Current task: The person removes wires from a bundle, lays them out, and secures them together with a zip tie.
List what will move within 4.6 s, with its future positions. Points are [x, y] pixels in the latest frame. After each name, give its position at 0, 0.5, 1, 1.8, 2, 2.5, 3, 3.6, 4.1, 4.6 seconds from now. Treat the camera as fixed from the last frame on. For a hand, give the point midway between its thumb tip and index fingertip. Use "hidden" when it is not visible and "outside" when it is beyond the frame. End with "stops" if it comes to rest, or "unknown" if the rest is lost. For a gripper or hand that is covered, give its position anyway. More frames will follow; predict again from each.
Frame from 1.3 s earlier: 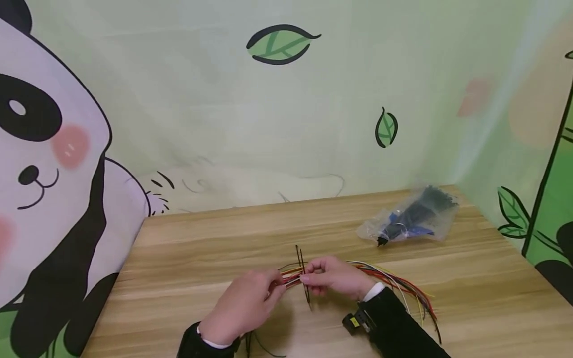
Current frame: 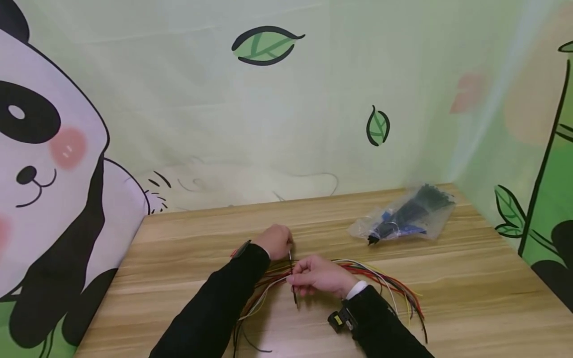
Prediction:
right hand: [287, 273] [289, 272] [293, 268] [293, 270] [293, 270] [293, 268] [293, 269] [292, 263] [293, 259] [293, 258]

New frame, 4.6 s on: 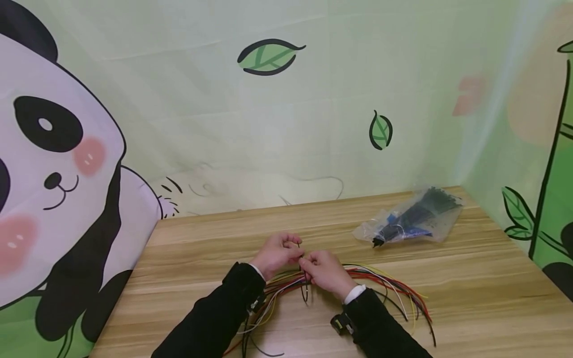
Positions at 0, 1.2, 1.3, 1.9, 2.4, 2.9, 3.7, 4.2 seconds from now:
black zip tie: [304, 279] [302, 276] [302, 276] [300, 270] [295, 256] [294, 250] [288, 243] [291, 241]
left hand: [298, 241] [296, 242] [297, 242] [292, 234] [279, 210] [293, 249] [287, 239] [290, 252]
right hand: [298, 260] [293, 250] [294, 250] [294, 255] [293, 261] [293, 260] [293, 273] [294, 271]

